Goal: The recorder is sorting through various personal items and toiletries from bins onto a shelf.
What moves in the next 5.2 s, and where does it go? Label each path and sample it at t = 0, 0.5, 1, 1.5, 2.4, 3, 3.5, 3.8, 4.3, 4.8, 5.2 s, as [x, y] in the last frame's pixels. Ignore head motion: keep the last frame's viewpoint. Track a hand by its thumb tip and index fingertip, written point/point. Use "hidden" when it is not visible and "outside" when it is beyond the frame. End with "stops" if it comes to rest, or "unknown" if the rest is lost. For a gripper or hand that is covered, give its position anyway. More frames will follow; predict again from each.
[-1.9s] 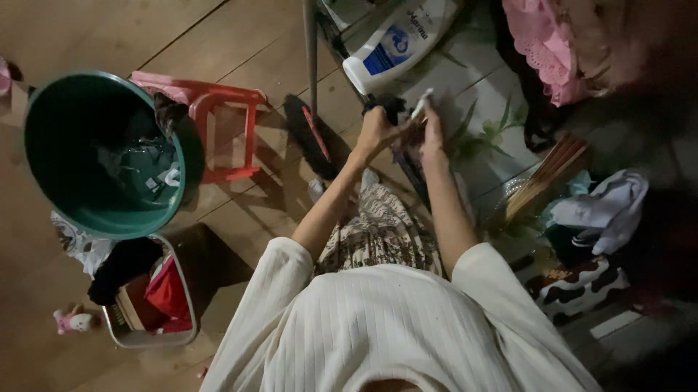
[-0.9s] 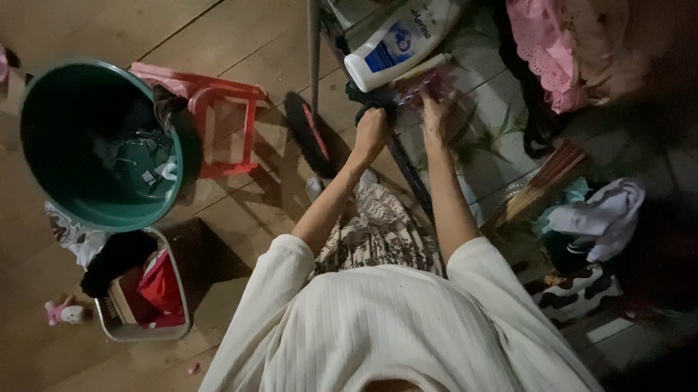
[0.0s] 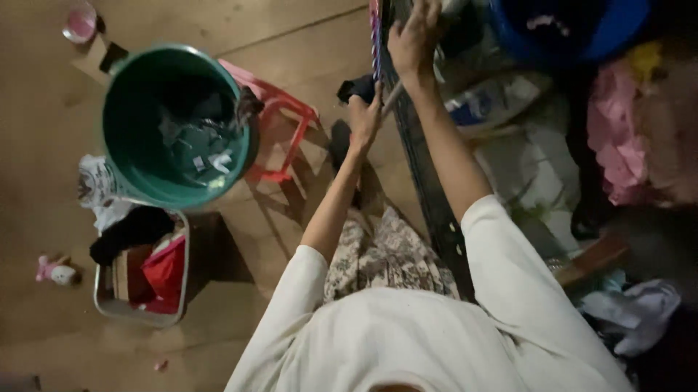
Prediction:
black cloth: [357, 89] [354, 33] [341, 73] [375, 167] [392, 180] [416, 214] [418, 207] [425, 200] [421, 175] [427, 184] [449, 195]
pink striped stick: [373, 33] outside [357, 27] [407, 138] [434, 159] [514, 190] [525, 189] [522, 185] [495, 165] stops
blue striped stick: [377, 46] [384, 11] [362, 51] [402, 153] [425, 167] [500, 185] [517, 179] [511, 175] [508, 173] [497, 172] [497, 172]
lime green packet: hidden outside [375, 41] [488, 159] [481, 129] stops
left hand: [380, 86]/[372, 114] [374, 35]/[361, 58] [359, 87]/[356, 96] [391, 170]/[371, 183] [408, 190]/[383, 202] [418, 225]/[412, 225] [420, 216]/[414, 219] [426, 212]/[425, 212] [429, 182]/[421, 185] [432, 189]/[428, 191] [444, 170]/[450, 186]
right hand: [394, 14]/outside [405, 4]/outside [351, 65]/[402, 14] [472, 148]/[491, 161] [456, 181]/[448, 174] [490, 187]/[496, 192] [508, 187]/[510, 191] [502, 183]/[516, 189] [498, 175]/[519, 176] [478, 170]/[499, 166] [427, 221]/[431, 205]

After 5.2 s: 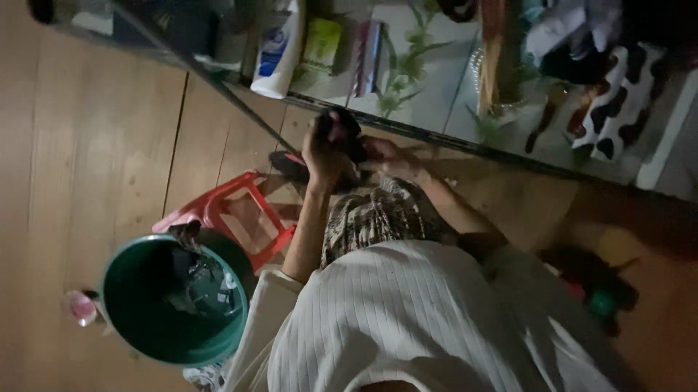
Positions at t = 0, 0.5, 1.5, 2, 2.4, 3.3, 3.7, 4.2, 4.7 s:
black cloth: [342, 131] [436, 144] [474, 141] [466, 77] [463, 28] [466, 33] stops
blue striped stick: [374, 58] [374, 58] [421, 70] [377, 60] [370, 57] [366, 56] [375, 54] [369, 59] [369, 59]
brown patterned box: [581, 112] [581, 112] [581, 112] [581, 112] [581, 112] [581, 112] [581, 112] [622, 111] [665, 109]
left hand: [319, 119]/[337, 123] [436, 167]/[431, 161] [432, 88]/[418, 77] [389, 106]/[391, 84] [362, 84]/[354, 74] [381, 95]/[366, 74] [375, 93]/[360, 71] [482, 145]/[482, 113] [579, 142]/[566, 136]
right hand: [363, 161]/[352, 148] [433, 131]/[444, 130] [495, 115]/[499, 129] [488, 59]/[490, 79] [456, 52]/[461, 69] [451, 110]/[467, 85] [455, 108]/[459, 93] [561, 148]/[578, 138] [567, 142]/[624, 126]

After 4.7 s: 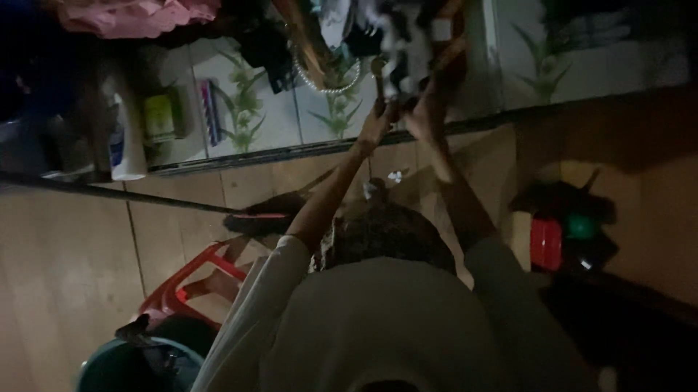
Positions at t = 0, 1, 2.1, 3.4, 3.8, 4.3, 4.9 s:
black cloth: [267, 52] [267, 52] [267, 52] [288, 82] [326, 64] [335, 86] [335, 86]
cow-print pouch: [406, 49] [387, 72] [212, 164] [212, 118] [210, 119] [221, 119] [221, 119]
brown patterned box: [447, 46] [443, 40] [249, 97] stops
left hand: [396, 104]/[390, 103] [373, 122]/[359, 105] [224, 202]/[214, 194] [240, 152]/[228, 123] [254, 147]/[226, 119] [320, 136]/[304, 104] [358, 121]/[347, 97]
right hand: [397, 107]/[432, 73] [416, 79]/[429, 74] [257, 123]/[282, 102] [283, 97]/[275, 81] [324, 84]/[319, 66] [337, 101]/[322, 80] [393, 87]/[405, 69]

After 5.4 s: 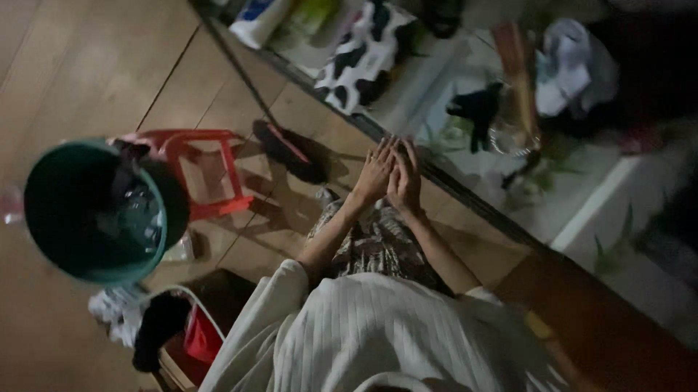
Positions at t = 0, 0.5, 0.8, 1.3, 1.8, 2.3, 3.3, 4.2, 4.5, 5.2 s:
dark navy box: hidden hidden hidden outside outside [68, 11] [426, 123] [418, 103] [412, 104] [412, 104]
left hand: [402, 170]/[400, 140] [294, 174]/[278, 143] [238, 156]/[216, 128] [161, 35]/[135, 14] outside [88, 32]/[69, 19] [349, 172]/[355, 141] [380, 163]/[375, 134] [355, 169]/[352, 146] [219, 274]/[208, 261]
right hand: [394, 161]/[393, 145] [288, 158]/[286, 142] [191, 99]/[181, 84] outside outside [57, 49]/outside [420, 123]/[432, 121] [419, 113]/[446, 110] [364, 153]/[386, 128] [214, 271]/[209, 252]

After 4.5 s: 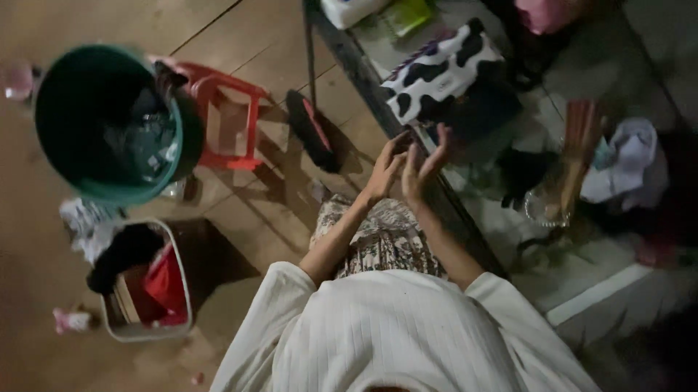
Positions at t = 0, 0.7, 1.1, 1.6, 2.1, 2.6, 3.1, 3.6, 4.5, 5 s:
clear plastic packet with label: hidden hidden [148, 130] [148, 130] [151, 123] [57, 116] [143, 134] [288, 77] [399, 18] [350, 5]
left hand: [403, 153]/[406, 131] [234, 205]/[225, 190] [153, 224]/[147, 214] [127, 187]/[127, 184] [133, 174]/[135, 173] [63, 155]/[65, 159] [144, 167]/[149, 167] [261, 124]/[267, 123] [356, 65]/[348, 42] [253, 97]/[237, 82]
right hand: [418, 140]/[447, 125] [231, 200]/[233, 180] [157, 205]/[155, 188] [167, 147]/[171, 143] [162, 133]/[167, 126] [53, 76]/[53, 50] [158, 95]/[160, 95] [281, 95]/[292, 85] [403, 17]/[409, 41] [252, 89]/[251, 64]

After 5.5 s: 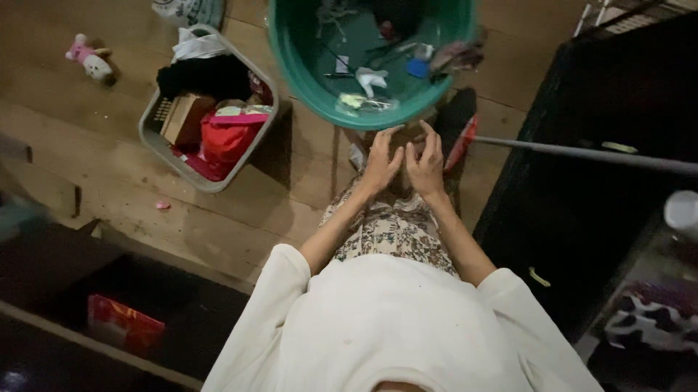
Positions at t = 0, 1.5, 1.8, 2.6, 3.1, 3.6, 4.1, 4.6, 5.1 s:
small blue comb in clear sleeve: [417, 66] [401, 79] [379, 65] [426, 67] [472, 122] [606, 262] outside outside outside
left hand: [402, 147]/[398, 125] [338, 107]/[329, 96] [352, 76]/[327, 65] [386, 73]/[389, 74] [456, 122]/[456, 116] [551, 216]/[553, 207] [639, 270]/[640, 262] [660, 271]/[667, 264] [523, 208]/[529, 196]
right hand: [409, 142]/[423, 120] [398, 85]/[424, 52] [378, 65]/[381, 64] [428, 70]/[430, 64] [473, 128]/[473, 127] [608, 273]/[617, 266] outside [695, 291]/outside [549, 215]/[561, 199]

